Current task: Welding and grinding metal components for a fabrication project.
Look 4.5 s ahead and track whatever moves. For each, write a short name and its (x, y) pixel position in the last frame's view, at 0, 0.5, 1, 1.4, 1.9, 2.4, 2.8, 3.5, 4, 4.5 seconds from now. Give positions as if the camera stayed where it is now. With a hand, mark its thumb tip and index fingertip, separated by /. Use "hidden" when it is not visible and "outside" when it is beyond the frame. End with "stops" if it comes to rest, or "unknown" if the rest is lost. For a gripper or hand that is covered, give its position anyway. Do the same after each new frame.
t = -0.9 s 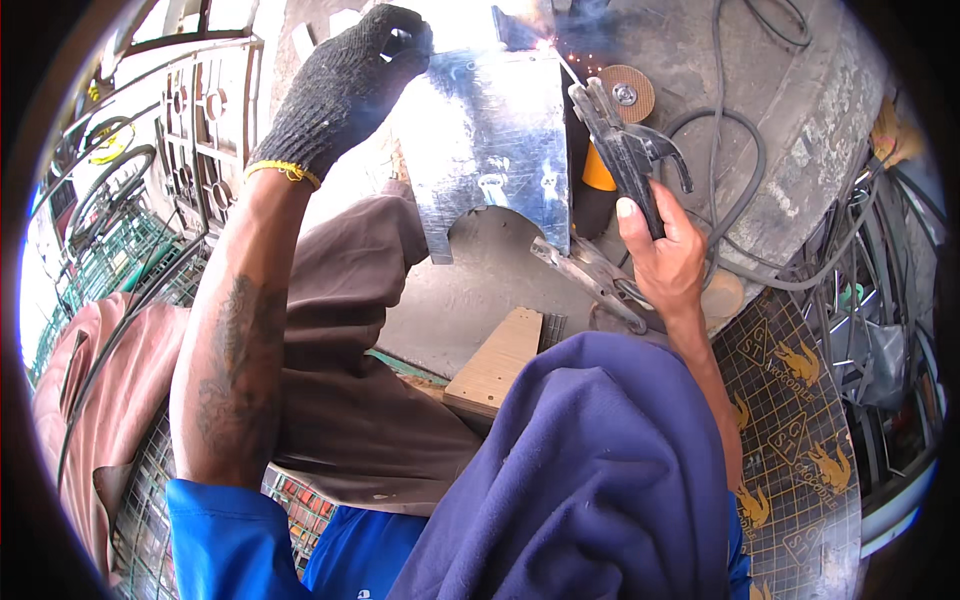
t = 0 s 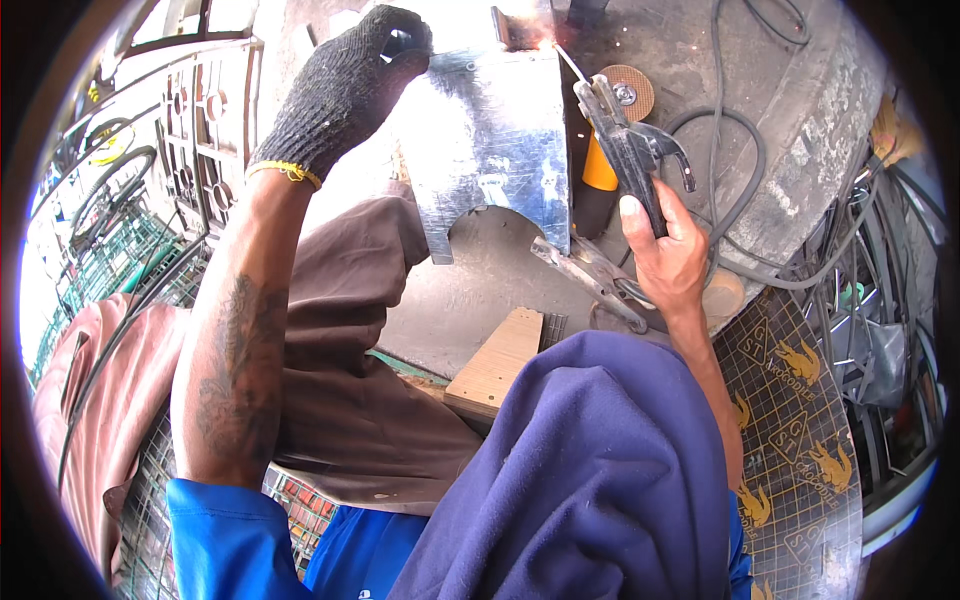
black welding electrode holder with rod: (627, 151) (622, 149) (628, 153) (626, 153) (631, 152) (628, 155) (689, 125) (831, 187) (842, 213) (782, 244)
left hand: (420, 48)/(409, 38) (418, 57)/(408, 39) (420, 51)/(409, 40) (421, 51)/(411, 38) (417, 53)/(408, 40) (418, 58)/(416, 37) (426, 52)/(402, 23) (738, 374)/(710, 297) (846, 361)/(813, 271) (803, 317)/(775, 246)
right hand: (623, 203)/(635, 176) (621, 202)/(633, 178) (624, 202)/(636, 177) (627, 202)/(636, 178) (628, 201)/(639, 176) (623, 201)/(635, 178) (672, 185)/(672, 167) (817, 243)/(807, 236) (800, 379)/(809, 323) unknown

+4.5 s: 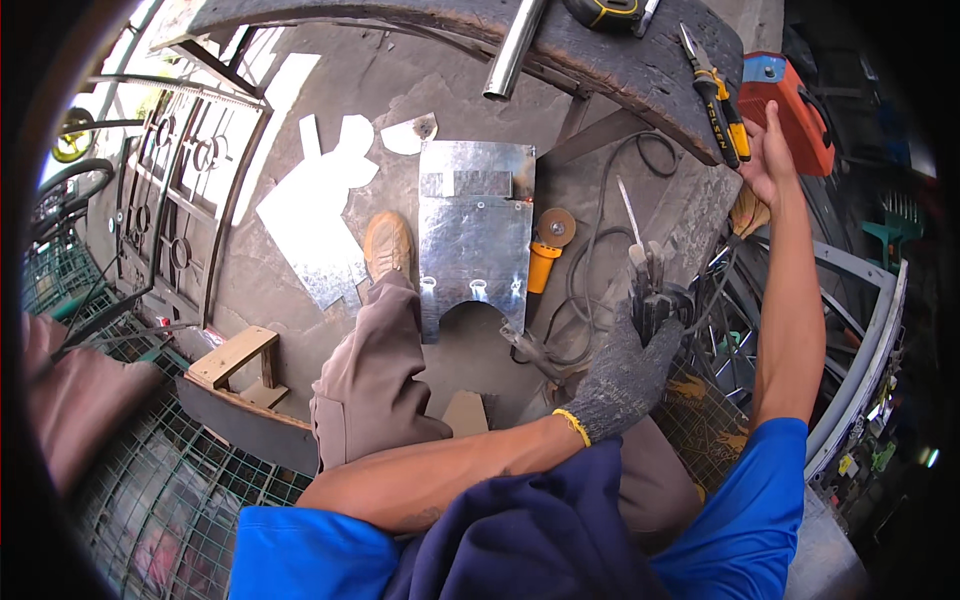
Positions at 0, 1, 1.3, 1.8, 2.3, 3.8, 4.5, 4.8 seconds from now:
black welding electrode holder with rod: (653, 300) (621, 288) (636, 246) (609, 211) (603, 183) (596, 178) (588, 185) (585, 186)
left hand: (669, 327)/(649, 303) (651, 310)/(640, 312) (671, 275)/(646, 261) (624, 283)/(625, 244) (491, 274)/(461, 261) (439, 214)/(428, 174) (432, 211)/(425, 175) (431, 211)/(424, 176)
right hand: (763, 102)/(721, 115) (727, 39)/(707, 38) (758, 106)/(750, 107) (644, 260)/(632, 230) (625, 208)/(624, 197) (627, 203)/(628, 193) (614, 210)/(617, 193) (612, 211)/(615, 192)

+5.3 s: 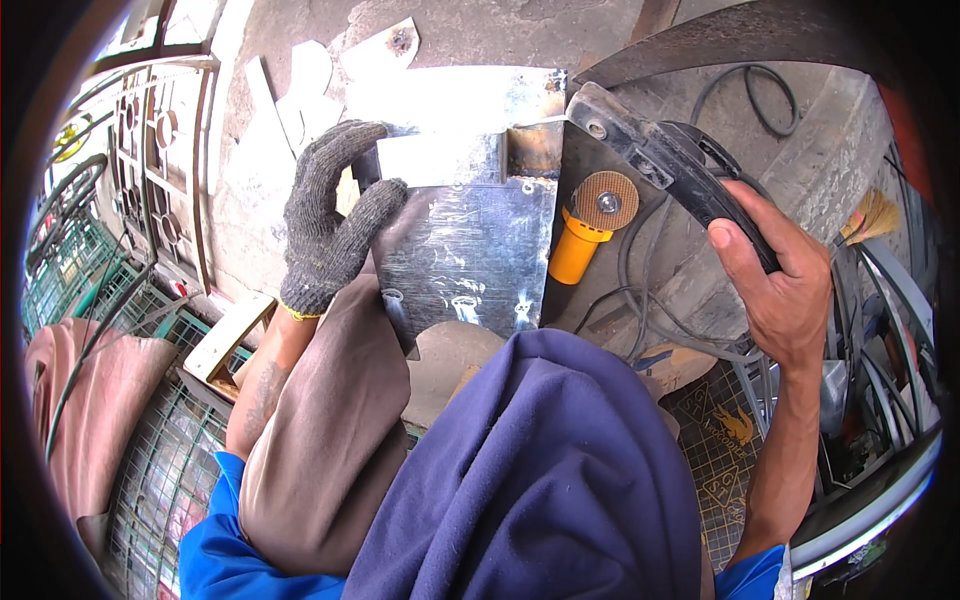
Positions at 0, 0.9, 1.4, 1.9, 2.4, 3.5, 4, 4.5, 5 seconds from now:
left hand: (395, 189)/(378, 135) (394, 188)/(379, 132) (397, 189)/(379, 132) (391, 187)/(371, 132) (394, 189)/(375, 132) (372, 197)/(364, 155) (375, 188)/(351, 143) (390, 185)/(374, 132) (397, 192)/(379, 133)

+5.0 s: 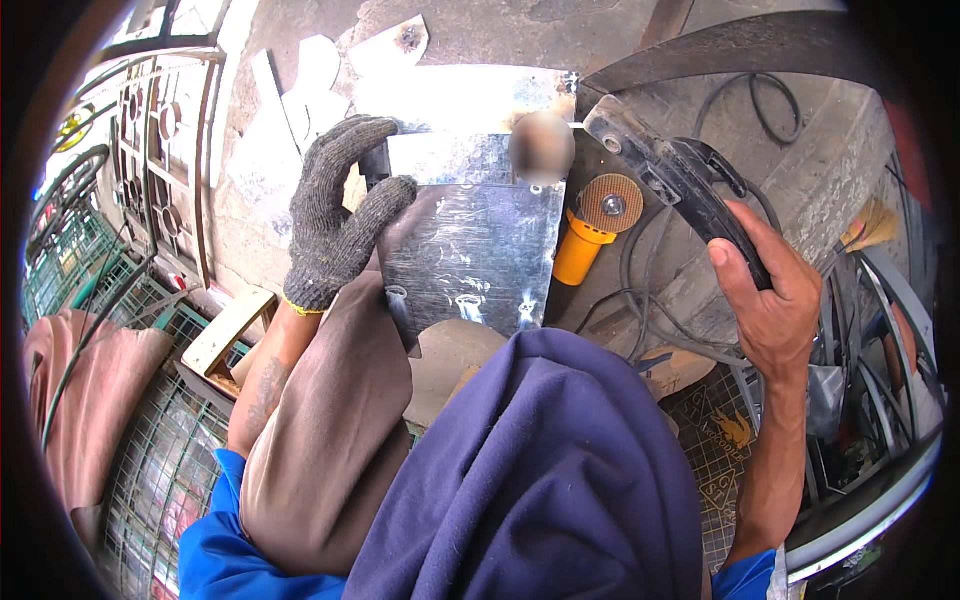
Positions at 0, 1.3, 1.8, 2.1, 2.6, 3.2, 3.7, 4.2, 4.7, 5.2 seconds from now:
black welding electrode holder with rod: (679, 178) (680, 179) (690, 174) (677, 181) (676, 182) (674, 193) (687, 205) (671, 200) stops
right hand: (714, 247)/(730, 202) (714, 247)/(731, 204) (722, 245)/(739, 200) (711, 249)/(727, 204) (707, 250)/(726, 207) (697, 256)/(696, 239) (716, 264)/(696, 248) (694, 264)/(703, 238) stops

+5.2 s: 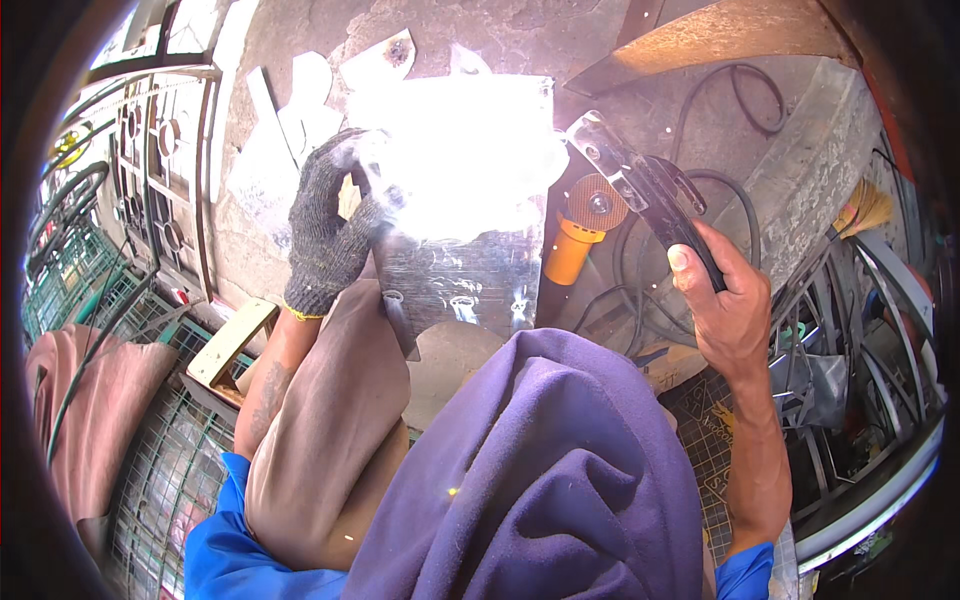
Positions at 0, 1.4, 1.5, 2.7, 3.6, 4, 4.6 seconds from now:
black welding electrode holder with rod: (646, 192) (658, 185) (654, 189) (780, 261) (814, 288) (824, 241) (819, 213)
left hand: (393, 200)/(372, 152) (392, 195)/(375, 143) (392, 196)/(375, 143) outside (507, 321)/(493, 260) (513, 324)/(497, 274) (503, 339)/(481, 294)
right hand: (677, 255)/(688, 229) (687, 252)/(704, 219) (682, 255)/(697, 222) (764, 281)/(774, 280) (793, 289)/(799, 292) (804, 252)/(817, 245) (800, 229)/(816, 231)

